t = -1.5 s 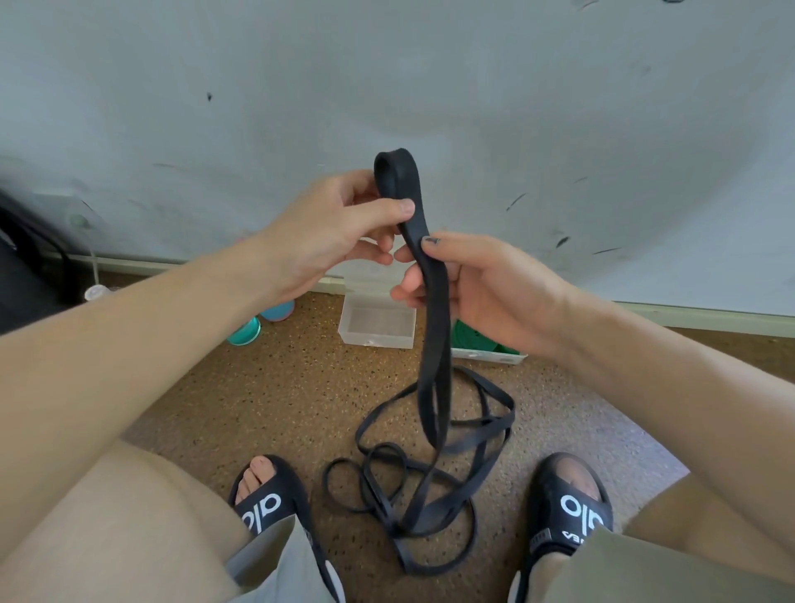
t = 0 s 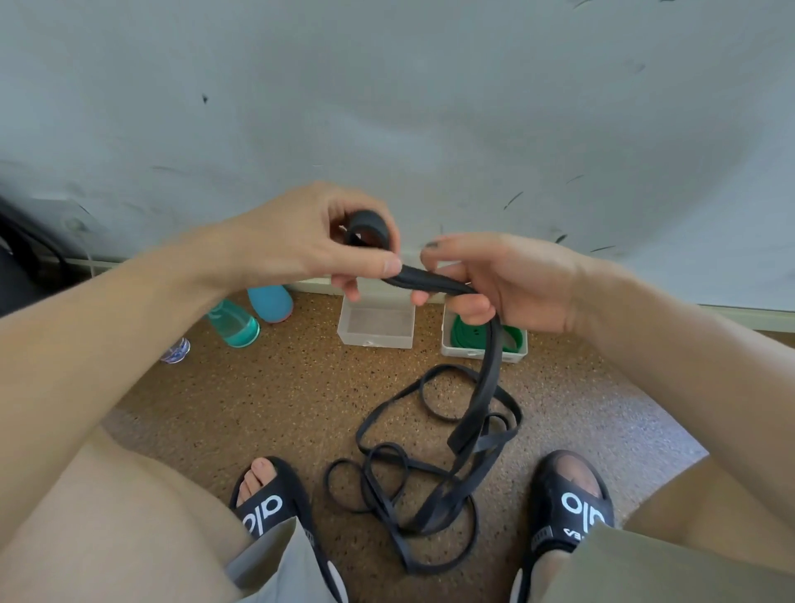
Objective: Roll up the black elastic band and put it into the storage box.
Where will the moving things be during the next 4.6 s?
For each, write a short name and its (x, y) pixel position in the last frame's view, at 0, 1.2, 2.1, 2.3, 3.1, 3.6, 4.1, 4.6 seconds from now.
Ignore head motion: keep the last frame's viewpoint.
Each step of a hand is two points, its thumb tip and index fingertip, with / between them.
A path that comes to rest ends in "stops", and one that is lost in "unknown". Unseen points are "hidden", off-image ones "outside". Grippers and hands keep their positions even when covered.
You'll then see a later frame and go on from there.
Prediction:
black elastic band: (404, 274) (410, 278) (401, 286) (399, 291) (395, 293) (389, 292) (396, 271) (393, 269)
left hand: (402, 265)/(396, 263) (414, 296)/(424, 271) (399, 293)/(392, 278) (400, 295)/(400, 280) (377, 297)/(374, 288) (385, 292)/(375, 284) (398, 283)/(407, 262) (413, 291)/(413, 276)
right hand: (422, 256)/(430, 277) (416, 284)/(407, 293) (405, 276)/(410, 298) (399, 287)/(408, 302) (407, 288)/(406, 287) (385, 289)/(382, 300) (405, 273)/(387, 287) (402, 278)/(401, 295)

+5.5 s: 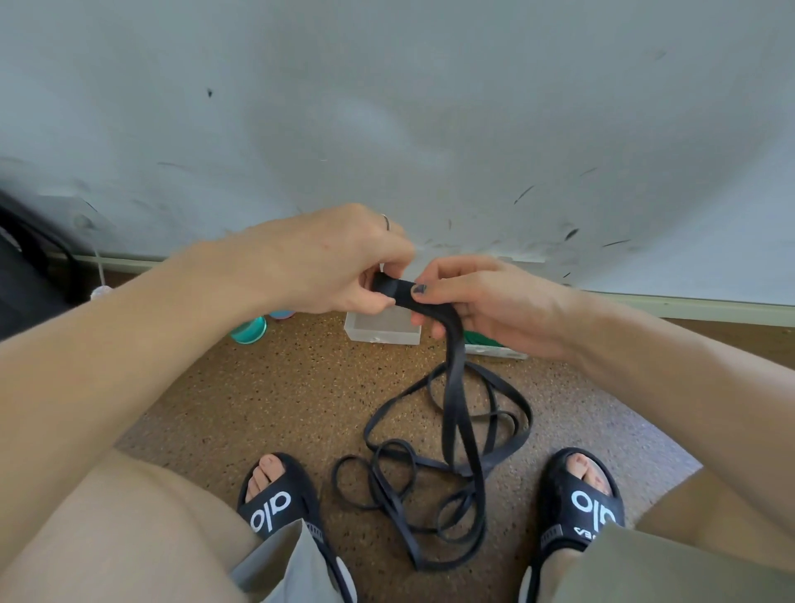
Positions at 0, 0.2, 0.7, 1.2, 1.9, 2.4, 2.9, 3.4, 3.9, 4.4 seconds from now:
black elastic band: (397, 290) (393, 298) (406, 263) (406, 270) (409, 275) (400, 312) (407, 273) (399, 292) (398, 282) (401, 272)
left hand: (383, 300)/(379, 285) (390, 301)/(386, 288) (421, 287)/(424, 263) (416, 289)/(407, 274) (411, 293)/(409, 277) (407, 317)/(381, 306) (412, 295)/(410, 285) (403, 306)/(392, 294) (409, 311)/(390, 291) (418, 299)/(412, 273)
right hand: (411, 295)/(424, 304) (389, 293)/(406, 308) (411, 259)/(412, 282) (402, 257)/(412, 292) (418, 274)/(399, 300) (393, 298)/(397, 327) (417, 273)/(398, 300) (401, 277)/(411, 311) (411, 282)/(405, 311) (416, 274)/(407, 296)

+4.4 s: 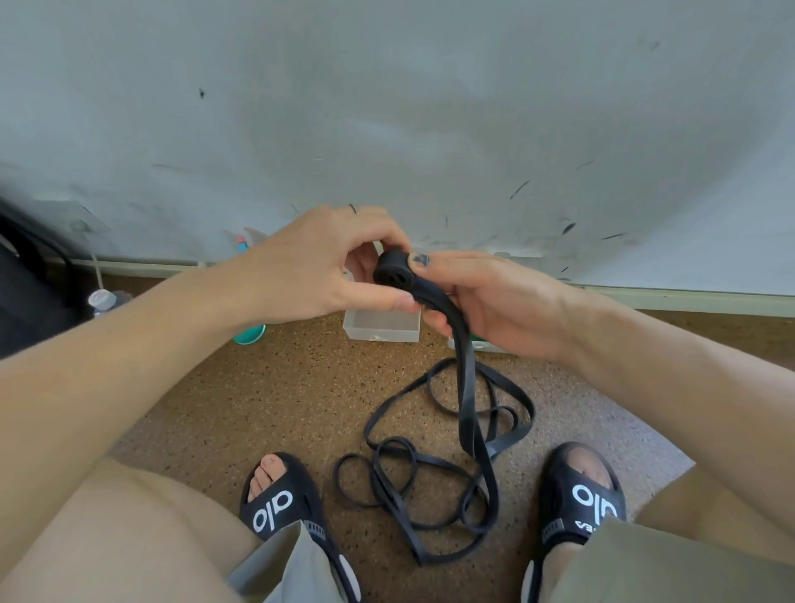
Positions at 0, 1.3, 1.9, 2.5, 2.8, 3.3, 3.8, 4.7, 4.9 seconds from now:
black elastic band: (395, 270) (414, 269) (422, 263) (397, 273) (402, 272) (399, 259) (445, 214) (423, 222) (443, 220)
left hand: (413, 297)/(406, 270) (406, 259)/(410, 275) (435, 268)/(427, 285) (415, 294)/(397, 294) (418, 287)/(404, 292) (401, 261)/(403, 270) (444, 200)/(461, 221) (432, 195)/(436, 224) (448, 193)/(464, 219)
right hand: (411, 271)/(402, 294) (406, 287)/(429, 274) (421, 284)/(439, 248) (445, 270)/(426, 261) (444, 295)/(427, 272) (450, 267)/(440, 265) (438, 235)/(463, 214) (427, 255)/(438, 187) (433, 235)/(448, 189)

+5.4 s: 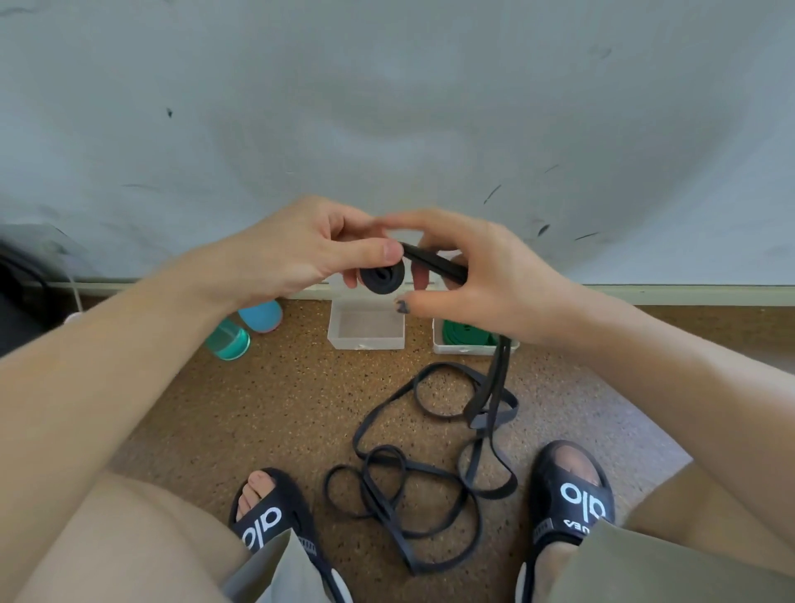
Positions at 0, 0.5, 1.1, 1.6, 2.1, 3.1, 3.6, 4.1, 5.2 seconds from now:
black elastic band: (383, 272) (402, 268) (397, 229) (391, 270) (381, 236) (386, 267) (366, 233) (410, 225) (397, 297)
left hand: (399, 250)/(407, 260) (409, 251)/(416, 267) (404, 209)/(408, 214) (411, 249)/(428, 255) (388, 213)/(400, 222) (406, 241)/(417, 252) (387, 201)/(389, 219) (416, 193)/(427, 215) (412, 278)/(430, 281)
right hand: (402, 297)/(379, 224) (396, 281)/(404, 244) (403, 271)/(405, 195) (392, 289)/(378, 238) (427, 242)/(403, 210) (399, 291)/(383, 231) (424, 245)/(409, 207) (401, 247)/(424, 189) (398, 319)/(373, 255)

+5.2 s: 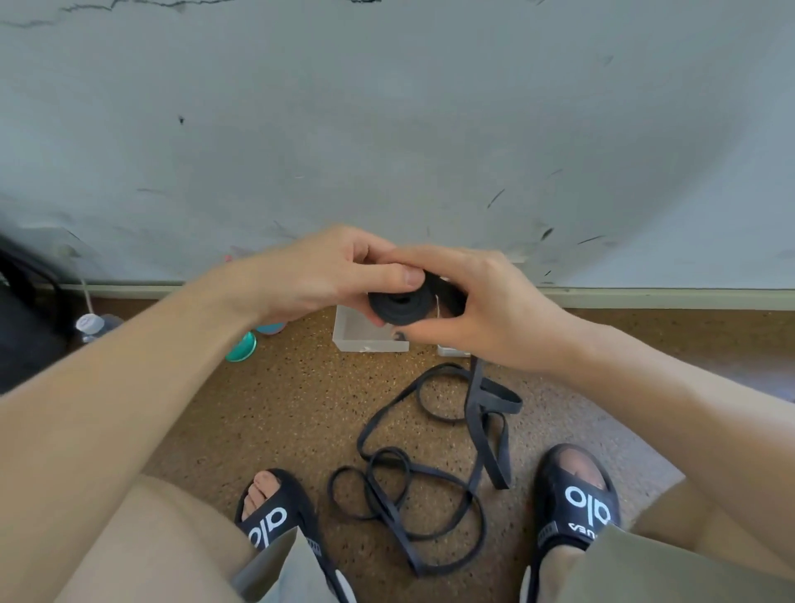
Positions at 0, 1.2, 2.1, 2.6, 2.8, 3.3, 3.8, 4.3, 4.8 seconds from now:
black elastic band: (401, 298) (380, 273) (388, 278) (410, 261) (388, 313) (373, 290) (403, 231) (417, 230) (390, 282)
left hand: (417, 280)/(434, 283) (404, 249)/(408, 262) (410, 251)/(418, 262) (423, 235)/(428, 242) (425, 297)/(422, 294) (403, 268)/(402, 272) (417, 205)/(418, 220) (417, 195)/(433, 216) (417, 239)/(415, 263)
right hand: (402, 321)/(379, 258) (426, 275)/(408, 211) (419, 296)/(408, 193) (402, 296)/(419, 225) (392, 335)/(385, 259) (436, 258)/(416, 224) (403, 263)/(430, 217) (423, 241)/(439, 213) (429, 249)/(409, 227)

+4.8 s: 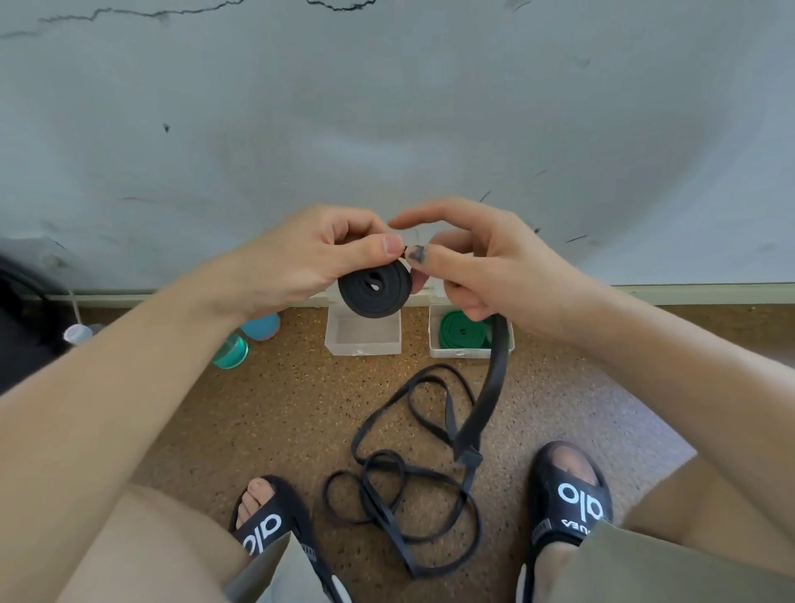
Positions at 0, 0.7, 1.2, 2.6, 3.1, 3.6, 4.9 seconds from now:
black elastic band: (375, 285) (385, 305) (370, 255) (375, 267) (406, 245) (383, 286) (403, 245)
left hand: (401, 243)/(401, 266) (424, 263)/(405, 290) (392, 209)/(391, 233) (395, 235)/(400, 253) (419, 208)/(429, 233) (407, 242)/(411, 259) (402, 210)/(418, 219)
right hand: (413, 252)/(393, 230) (398, 309)/(399, 276) (407, 280)/(402, 222) (448, 227)/(447, 240) (424, 254)/(441, 232) (426, 266)/(409, 223) (415, 262)/(439, 229)

